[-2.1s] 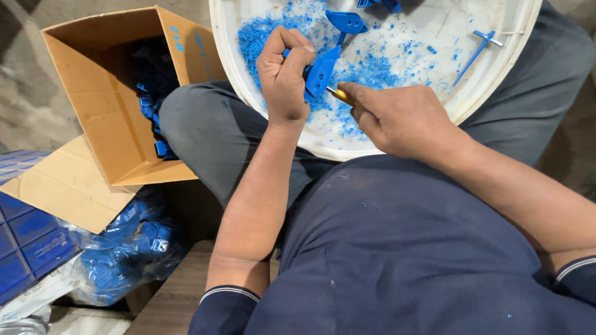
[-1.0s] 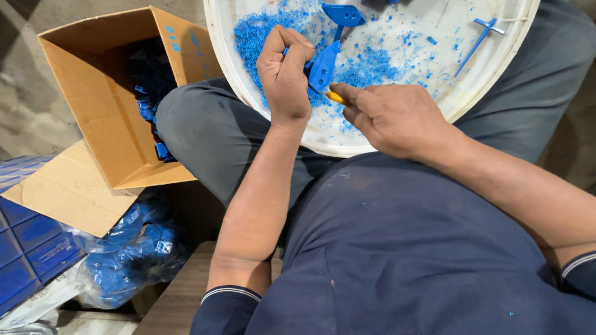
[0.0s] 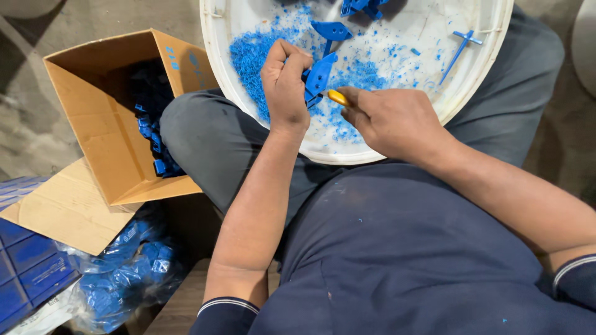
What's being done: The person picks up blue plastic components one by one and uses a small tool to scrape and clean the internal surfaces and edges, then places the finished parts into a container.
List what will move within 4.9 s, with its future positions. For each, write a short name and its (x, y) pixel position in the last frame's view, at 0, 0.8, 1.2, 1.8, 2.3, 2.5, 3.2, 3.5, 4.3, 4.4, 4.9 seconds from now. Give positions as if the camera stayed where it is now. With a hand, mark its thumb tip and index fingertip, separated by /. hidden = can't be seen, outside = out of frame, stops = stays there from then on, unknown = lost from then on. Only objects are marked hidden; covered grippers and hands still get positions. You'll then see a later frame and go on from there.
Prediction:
blue plastic component: (318, 78) (335, 81) (348, 73) (346, 71) (330, 76) (332, 77) (339, 88) (341, 94) (342, 90) (343, 94) (345, 102)
yellow utility knife: (340, 98) (375, 86) (390, 77) (373, 100) (377, 99) (377, 99) (373, 96) (379, 82) (379, 100) (371, 110) (362, 114)
left hand: (304, 57)/(302, 64) (318, 58)/(326, 64) (315, 52)/(351, 68) (326, 57)/(334, 63) (308, 41)/(324, 66) (310, 42)/(324, 70) (324, 49)/(330, 80) (328, 51)/(330, 86) (367, 124)/(356, 72) (365, 130)/(357, 81) (362, 137)/(361, 92)
right hand: (344, 111)/(342, 94) (360, 80)/(363, 95) (377, 67)/(379, 84) (363, 87)/(359, 107) (377, 72)/(349, 94) (372, 75)/(349, 92) (355, 91)/(353, 93) (357, 93)/(355, 84) (377, 109)/(372, 88) (375, 116)/(371, 99) (367, 122)/(370, 110)

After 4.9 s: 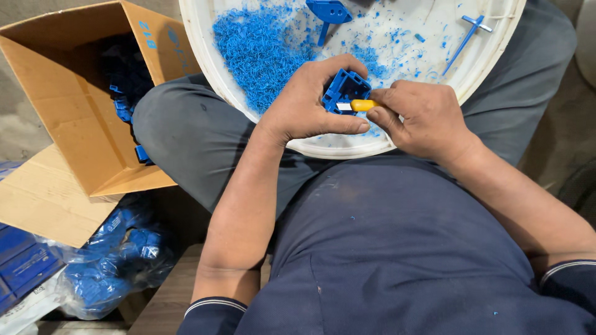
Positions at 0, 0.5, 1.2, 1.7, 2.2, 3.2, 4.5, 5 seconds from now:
blue plastic component: (346, 93) (344, 93) (345, 79) (344, 80) (347, 79) (345, 76) (348, 84) (349, 83)
yellow utility knife: (363, 105) (361, 106) (362, 90) (362, 93) (365, 90) (382, 80) (371, 91) (372, 86)
left hand: (364, 132)/(363, 82) (367, 126)/(362, 84) (379, 107)/(359, 69) (381, 106)/(358, 68) (385, 103)/(360, 72) (385, 103)/(354, 58) (381, 110)/(363, 68) (382, 100)/(358, 66)
right hand: (369, 114)/(373, 101) (367, 115)/(371, 100) (377, 102)/(373, 84) (375, 103)/(372, 85) (377, 100)/(373, 85) (393, 84)/(386, 93) (374, 98)/(376, 86) (377, 95)/(376, 84)

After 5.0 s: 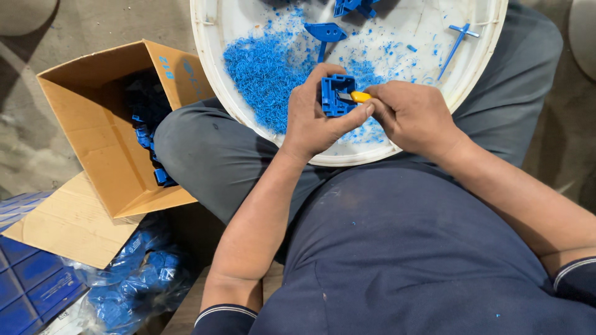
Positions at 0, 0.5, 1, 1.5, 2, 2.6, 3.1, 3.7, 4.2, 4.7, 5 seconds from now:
yellow utility knife: (361, 97) (365, 97) (362, 97) (358, 97) (354, 92) (354, 92) (355, 90) (354, 92) (353, 93) (349, 93) (359, 86)
left hand: (370, 110)/(346, 80) (353, 106)/(345, 74) (354, 108)/(345, 76) (354, 111)/(345, 78) (366, 103)/(340, 78) (372, 104)/(341, 73) (371, 99)/(340, 73) (372, 100)/(339, 72) (371, 101)/(342, 74) (364, 101)/(339, 74) (364, 100)/(337, 74)
right hand: (367, 105)/(366, 95) (369, 97)/(372, 99) (365, 99)/(374, 104) (362, 101)/(365, 101) (362, 100)/(356, 81) (364, 92)/(365, 98) (363, 95)/(362, 98) (364, 96)/(362, 99) (360, 99)/(363, 97) (358, 102)/(362, 100) (359, 95)/(366, 98)

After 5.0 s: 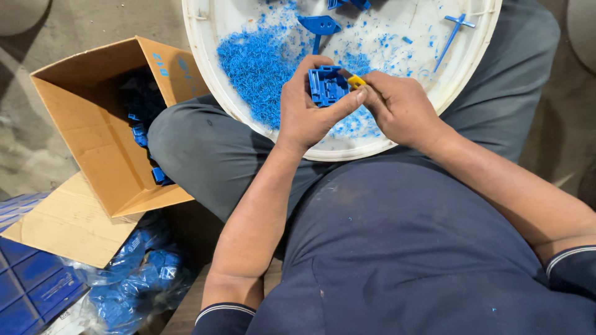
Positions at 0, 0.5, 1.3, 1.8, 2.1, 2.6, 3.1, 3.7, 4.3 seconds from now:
blue plastic component: (328, 87) (334, 90) (333, 91) (334, 92) (332, 93) stops
yellow utility knife: (358, 83) (355, 88) (361, 91) (359, 91) (356, 93) (350, 101) (354, 104) (352, 106) (359, 104)
left hand: (362, 97)/(335, 71) (368, 101)/(341, 72) (366, 112)/(344, 74) (366, 111)/(345, 74) (363, 108)/(342, 74) (351, 115)/(345, 78) (352, 121)/(348, 81) stops
right hand: (358, 92)/(365, 95) (359, 101)/(363, 92) (363, 95)/(365, 89) (367, 96)/(364, 87) (363, 100)/(361, 90) (354, 106)/(353, 99) (359, 112)/(361, 95) (359, 114)/(360, 98) (364, 108)/(364, 103)

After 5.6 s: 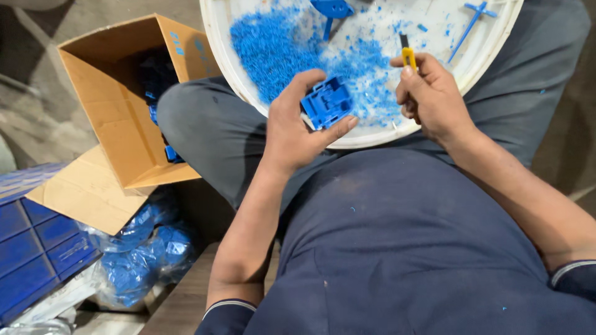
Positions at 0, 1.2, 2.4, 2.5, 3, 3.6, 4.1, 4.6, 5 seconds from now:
blue plastic component: (326, 103) (349, 83) (325, 78) (325, 80) (328, 83) (317, 77) (327, 83) (332, 89) (321, 81)
yellow utility knife: (410, 63) (381, 60) (374, 57) (371, 66) (362, 74) (376, 73) (373, 74) (370, 88) (375, 88)
left hand: (354, 124)/(326, 81) (362, 103)/(339, 70) (328, 88)/(319, 59) (327, 89)/(319, 61) (328, 90)/(321, 64) (328, 88)/(309, 54) (334, 96)/(321, 64) (340, 97)/(328, 68) (334, 94)/(317, 61)
right hand: (406, 69)/(394, 67) (358, 77)/(361, 64) (376, 62)/(368, 52) (369, 69)/(365, 62) (358, 77)/(356, 72) (371, 79)/(366, 67) (346, 99)/(359, 68) (343, 103)/(377, 95) (349, 101)/(376, 93)

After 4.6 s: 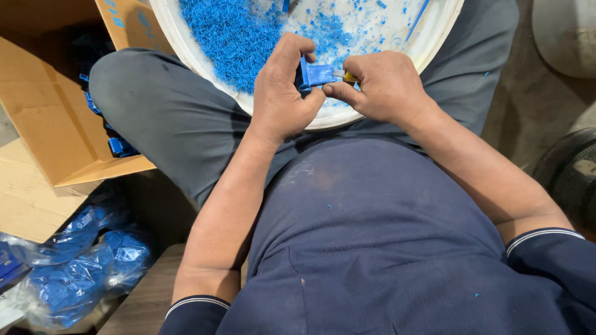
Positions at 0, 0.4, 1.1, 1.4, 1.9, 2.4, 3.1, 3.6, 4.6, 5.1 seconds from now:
blue plastic component: (314, 75) (302, 66) (319, 86) (319, 87) (319, 86) (319, 85) (317, 81) (71, 112) hidden hidden
yellow utility knife: (350, 76) (356, 76) (359, 76) (359, 77) (359, 81) (369, 65) (391, 58) (377, 53) (385, 24) (375, 46)
blue plastic component: (286, 4) (286, 4) (286, 4) (286, 4) (286, 4) (286, 4) (286, 4) (286, 4) (319, 28) (323, 32)
left hand: (321, 85)/(311, 51) (315, 80)/(298, 43) (320, 75)/(326, 61) (322, 76)/(328, 63) (321, 74)/(328, 61) (314, 59)/(321, 59) (322, 45)/(321, 59) (86, 95)/(44, 91) (348, 43)/outside (350, 51)/(318, 6)
right hand: (323, 92)/(357, 83) (330, 89)/(357, 81) (331, 94)/(358, 82) (332, 92)/(361, 84) (333, 90)/(366, 91) (335, 87)/(354, 62) (334, 89)/(367, 72) (354, 69)/(364, 51) (359, 44)/(357, 21) (359, 22)/(361, 26)

